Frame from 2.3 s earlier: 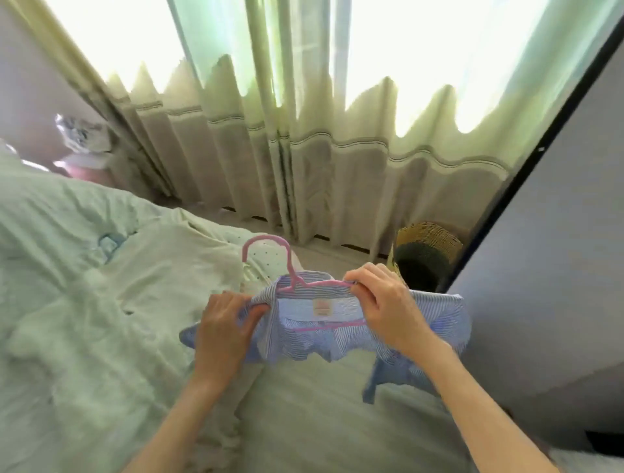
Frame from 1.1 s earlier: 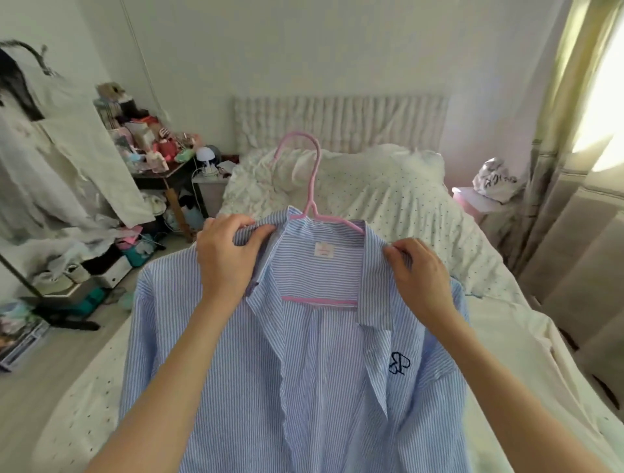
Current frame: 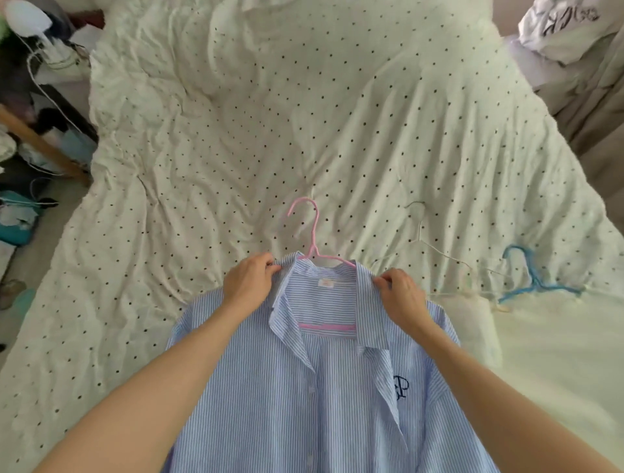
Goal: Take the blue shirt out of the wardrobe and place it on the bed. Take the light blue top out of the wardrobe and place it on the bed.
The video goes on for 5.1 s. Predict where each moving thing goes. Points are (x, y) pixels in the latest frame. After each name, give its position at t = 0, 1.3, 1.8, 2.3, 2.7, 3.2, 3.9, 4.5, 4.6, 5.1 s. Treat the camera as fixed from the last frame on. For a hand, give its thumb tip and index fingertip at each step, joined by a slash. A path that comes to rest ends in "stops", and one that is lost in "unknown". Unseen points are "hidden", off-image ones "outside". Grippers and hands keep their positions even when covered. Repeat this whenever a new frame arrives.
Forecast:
blue striped shirt on pink hanger: (317, 400) (336, 375) stops
left hand: (276, 259)/(268, 269) (346, 434)/(341, 383) outside unknown
right hand: (377, 274)/(379, 285) (438, 459)/(453, 415) outside unknown

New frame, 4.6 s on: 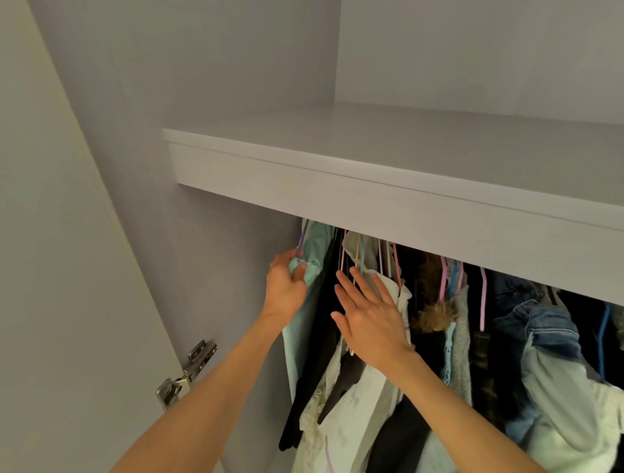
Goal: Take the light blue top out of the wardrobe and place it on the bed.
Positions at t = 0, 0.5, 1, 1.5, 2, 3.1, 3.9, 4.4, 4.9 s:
light blue top on purple hanger: (302, 307) (259, 378) outside outside outside hidden hidden hidden hidden
left hand: (301, 263)/(300, 252) (246, 352)/(247, 334) outside/(200, 462) outside outside unknown
right hand: (336, 309)/(344, 294) (279, 297)/(283, 291) (226, 370)/(220, 393) (276, 442)/outside outside unknown

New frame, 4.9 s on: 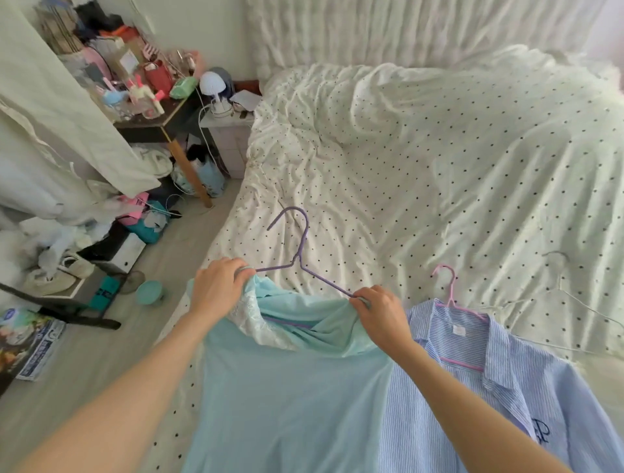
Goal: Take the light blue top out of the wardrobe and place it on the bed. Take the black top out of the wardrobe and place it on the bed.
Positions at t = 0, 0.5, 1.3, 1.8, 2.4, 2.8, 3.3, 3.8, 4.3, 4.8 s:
light blue top on purple hanger: (293, 400) (299, 380) (292, 403) stops
left hand: (249, 263)/(246, 268) (282, 274)/(278, 277) (356, 370)/(350, 342) unknown
right hand: (354, 298)/(352, 299) (355, 299)/(354, 303) (457, 437)/(467, 386) unknown

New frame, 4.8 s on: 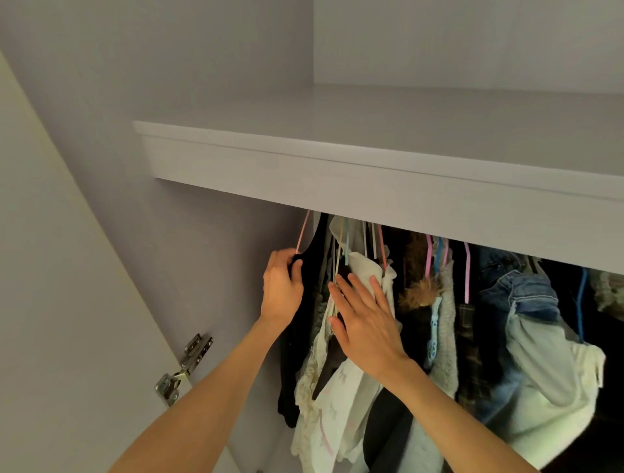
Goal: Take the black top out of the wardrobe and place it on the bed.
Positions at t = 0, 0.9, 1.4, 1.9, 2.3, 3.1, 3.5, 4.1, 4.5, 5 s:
black long-sleeved top on pink hanger: (300, 327) (268, 391) outside outside hidden hidden hidden hidden hidden hidden
left hand: (295, 260)/(297, 251) (237, 398)/(240, 388) outside unknown
right hand: (333, 313)/(336, 288) (257, 324)/(260, 306) outside unknown

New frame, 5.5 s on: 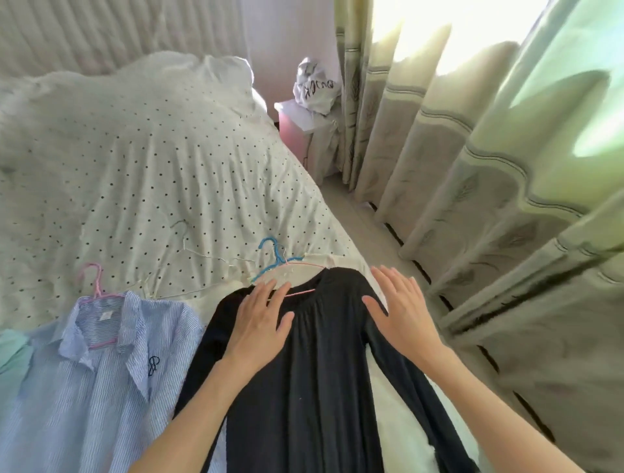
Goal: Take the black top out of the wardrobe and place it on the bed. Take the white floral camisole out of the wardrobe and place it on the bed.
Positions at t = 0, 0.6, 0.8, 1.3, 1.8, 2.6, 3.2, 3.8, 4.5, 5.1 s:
left hand: (291, 310)/(285, 286) outside unknown

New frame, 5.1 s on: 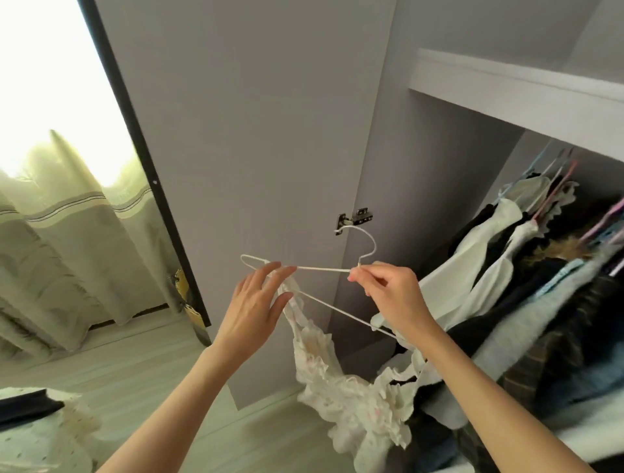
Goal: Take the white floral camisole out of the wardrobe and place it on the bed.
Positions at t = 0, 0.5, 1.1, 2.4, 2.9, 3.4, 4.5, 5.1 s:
white floral camisole on white hanger: (356, 410) (249, 440) outside hidden hidden outside hidden hidden
left hand: (293, 290)/(293, 268) (80, 333)/(89, 353) unknown
right hand: (353, 269)/(345, 276) (169, 273)/(171, 282) outside unknown

